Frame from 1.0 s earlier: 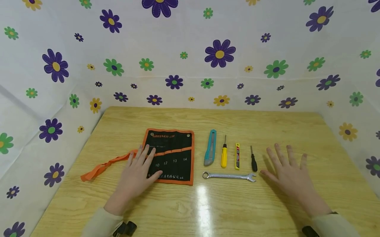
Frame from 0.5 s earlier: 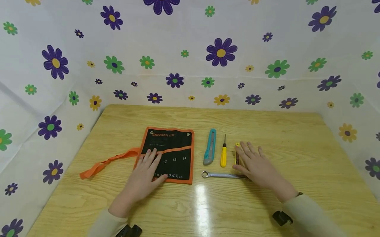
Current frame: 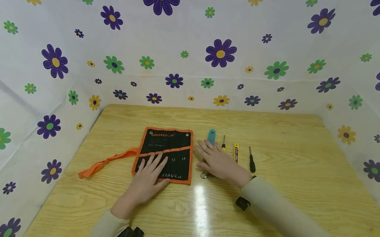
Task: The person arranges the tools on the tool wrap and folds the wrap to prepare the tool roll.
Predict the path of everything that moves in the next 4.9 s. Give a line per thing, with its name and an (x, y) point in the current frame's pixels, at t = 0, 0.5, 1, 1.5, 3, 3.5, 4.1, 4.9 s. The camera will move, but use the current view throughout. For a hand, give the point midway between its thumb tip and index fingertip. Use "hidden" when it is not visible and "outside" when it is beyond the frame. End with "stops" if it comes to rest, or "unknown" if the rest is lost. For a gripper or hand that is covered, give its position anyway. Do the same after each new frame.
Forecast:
left hand: (171, 166) (173, 168) (173, 166) (172, 163) (170, 154) (170, 155) (166, 156) (165, 158)
right hand: (197, 154) (186, 153) (186, 155) (186, 158) (170, 181) (168, 182) (197, 162) (205, 158)

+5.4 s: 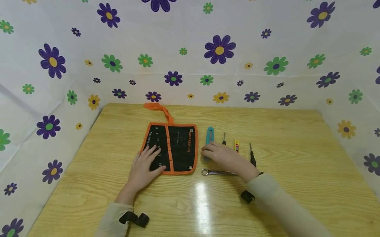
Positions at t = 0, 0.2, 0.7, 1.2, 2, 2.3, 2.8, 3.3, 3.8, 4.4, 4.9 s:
teal utility knife: (210, 144) (209, 143) (218, 141) (217, 144) (200, 158) (196, 159) (193, 162) (190, 162) (188, 163) (185, 163) (181, 164)
right hand: (206, 154) (207, 152) (222, 146) (226, 144) (212, 153) (208, 154) (205, 157) (203, 157) (202, 160) (202, 161) (197, 162)

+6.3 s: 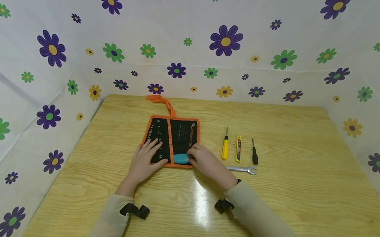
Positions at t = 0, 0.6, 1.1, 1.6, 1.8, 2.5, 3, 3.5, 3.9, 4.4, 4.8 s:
right hand: (188, 157) (186, 157) (191, 158) (211, 164) (218, 165) (245, 168) (246, 168) stops

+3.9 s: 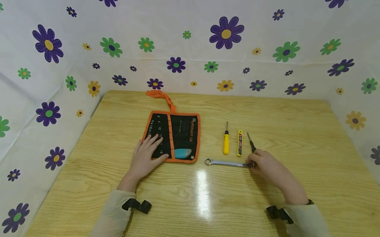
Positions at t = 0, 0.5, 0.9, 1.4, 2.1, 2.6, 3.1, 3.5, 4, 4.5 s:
silver wrench: (231, 164) (232, 164) (233, 164) (229, 161) (223, 149) (207, 143) (198, 142) (194, 143) (190, 143) (185, 142)
right hand: (248, 166) (249, 165) (249, 166) (245, 162) (239, 149) (221, 142) (212, 138) (209, 139) (205, 140) (203, 140)

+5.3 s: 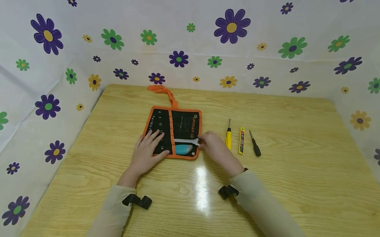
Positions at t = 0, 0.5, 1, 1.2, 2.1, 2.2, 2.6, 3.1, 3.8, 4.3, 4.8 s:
yellow screwdriver: (229, 137) (229, 137) (229, 137) (229, 137) (229, 137) (229, 137) (229, 137) (228, 136) (221, 133) (212, 130) (197, 131)
right hand: (198, 141) (196, 141) (193, 141) (192, 141) (200, 140) (204, 139) (222, 137) (225, 138) (226, 137) (217, 134) (204, 134)

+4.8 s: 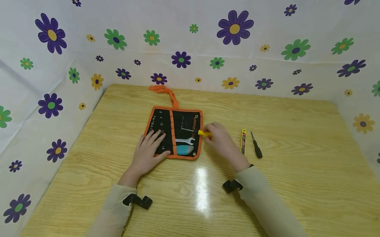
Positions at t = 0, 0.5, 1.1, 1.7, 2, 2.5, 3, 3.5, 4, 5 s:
yellow screwdriver: (200, 132) (191, 134) (185, 133) (184, 133) (182, 132) (181, 132) (180, 132) (177, 132) stops
right hand: (205, 135) (198, 135) (191, 134) (198, 132) (195, 133) (193, 132) (191, 131) (187, 132) (186, 132) (184, 131)

